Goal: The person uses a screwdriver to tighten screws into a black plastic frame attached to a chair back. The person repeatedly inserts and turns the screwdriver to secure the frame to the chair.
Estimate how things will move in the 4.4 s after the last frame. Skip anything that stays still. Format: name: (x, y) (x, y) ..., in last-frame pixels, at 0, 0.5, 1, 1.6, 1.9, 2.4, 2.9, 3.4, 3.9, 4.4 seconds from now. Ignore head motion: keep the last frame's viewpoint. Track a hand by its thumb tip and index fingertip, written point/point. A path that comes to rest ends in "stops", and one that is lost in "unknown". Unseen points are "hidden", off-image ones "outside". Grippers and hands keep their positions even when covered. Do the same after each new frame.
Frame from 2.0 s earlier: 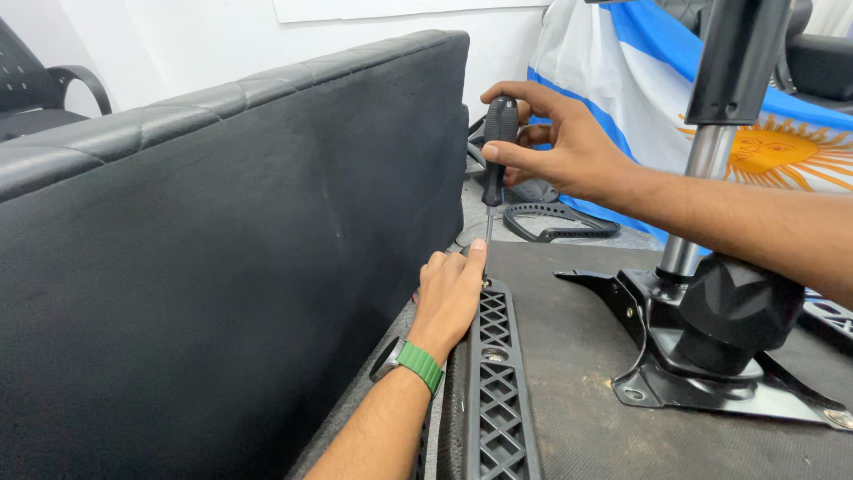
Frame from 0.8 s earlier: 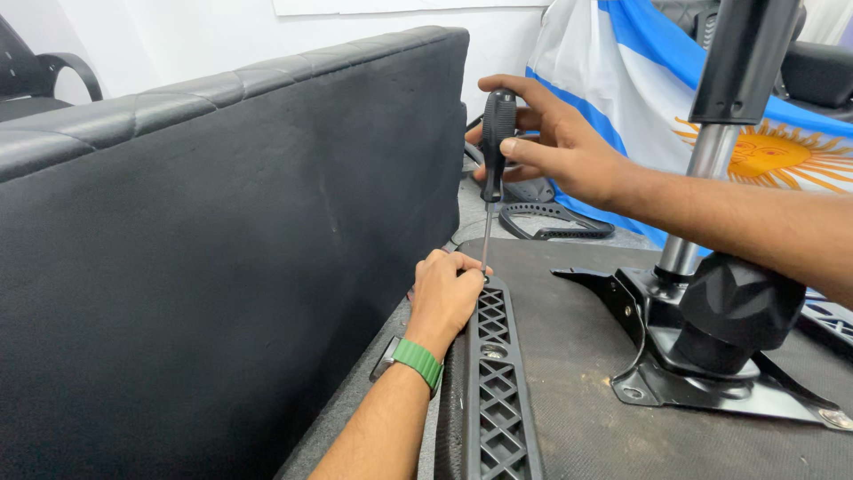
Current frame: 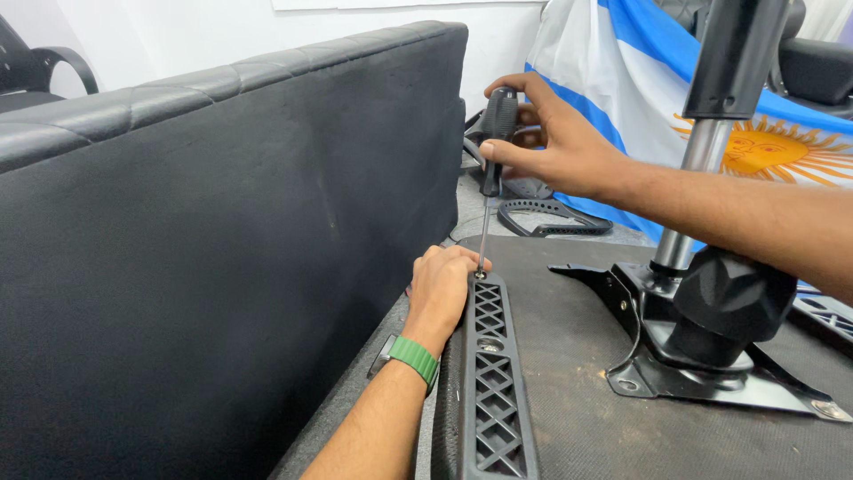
left hand: (468, 261)/(485, 264) (477, 254)/(483, 265) (486, 252)/(479, 256) (495, 255)/(480, 261) (490, 253)/(483, 258) (489, 246)/(489, 254) (491, 243)/(490, 251) stops
right hand: (485, 153)/(487, 94) (494, 137)/(483, 87) (490, 134)/(490, 95) (493, 138)/(479, 92) (489, 153)/(495, 95) (500, 156)/(481, 137) (485, 177)/(485, 165) (482, 180)/(492, 166) (485, 174)/(487, 155) (488, 175)/(486, 151)

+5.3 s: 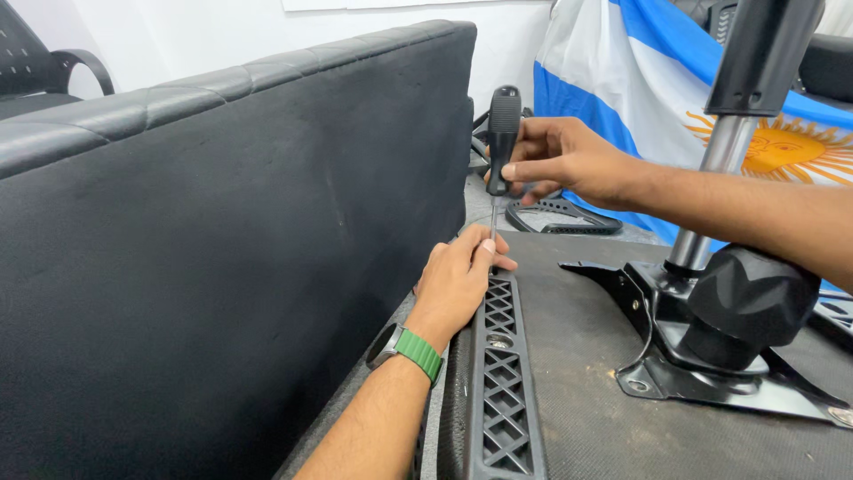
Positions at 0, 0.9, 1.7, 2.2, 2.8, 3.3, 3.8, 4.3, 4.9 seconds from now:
black-handled screwdriver: (501, 151) (511, 154) (521, 154) (514, 154) (508, 153) (512, 150) (517, 152) (514, 150) (505, 148)
left hand: (489, 240)/(501, 250) (491, 241)/(498, 249) (493, 237)/(494, 242) (490, 238)/(499, 243) (495, 239)/(504, 255) (500, 250)/(506, 252) (494, 266)/(501, 255) (497, 258)/(505, 255) (500, 242)/(505, 251)
right hand: (502, 171)/(494, 160) (498, 164)/(489, 139) (500, 162)/(512, 98) (500, 151)/(494, 104) (509, 144)/(493, 93) (515, 134)/(498, 81) (509, 137)/(504, 96) (515, 137)/(499, 87) (517, 132)/(489, 80)

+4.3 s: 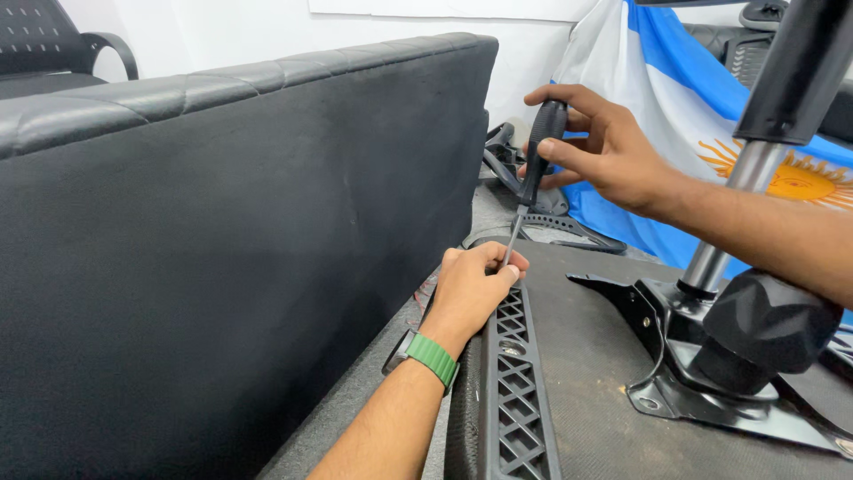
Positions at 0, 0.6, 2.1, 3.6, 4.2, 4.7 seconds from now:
right hand: (541, 150)/(529, 100) (545, 146)/(520, 93) (544, 156)/(522, 94) (524, 160)/(520, 106) (540, 154)/(521, 95) (535, 154)/(520, 93)

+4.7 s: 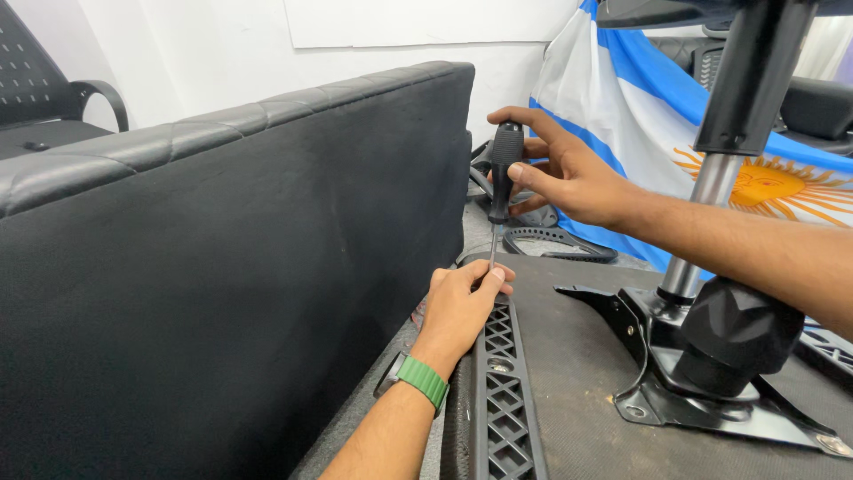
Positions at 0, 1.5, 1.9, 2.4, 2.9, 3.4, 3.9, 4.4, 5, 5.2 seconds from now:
left hand: (499, 269)/(509, 278) (500, 270)/(508, 277) (499, 272)/(504, 272) (473, 253)/(500, 262) (496, 274)/(505, 273) (488, 295)/(495, 276) (493, 296)/(498, 288) stops

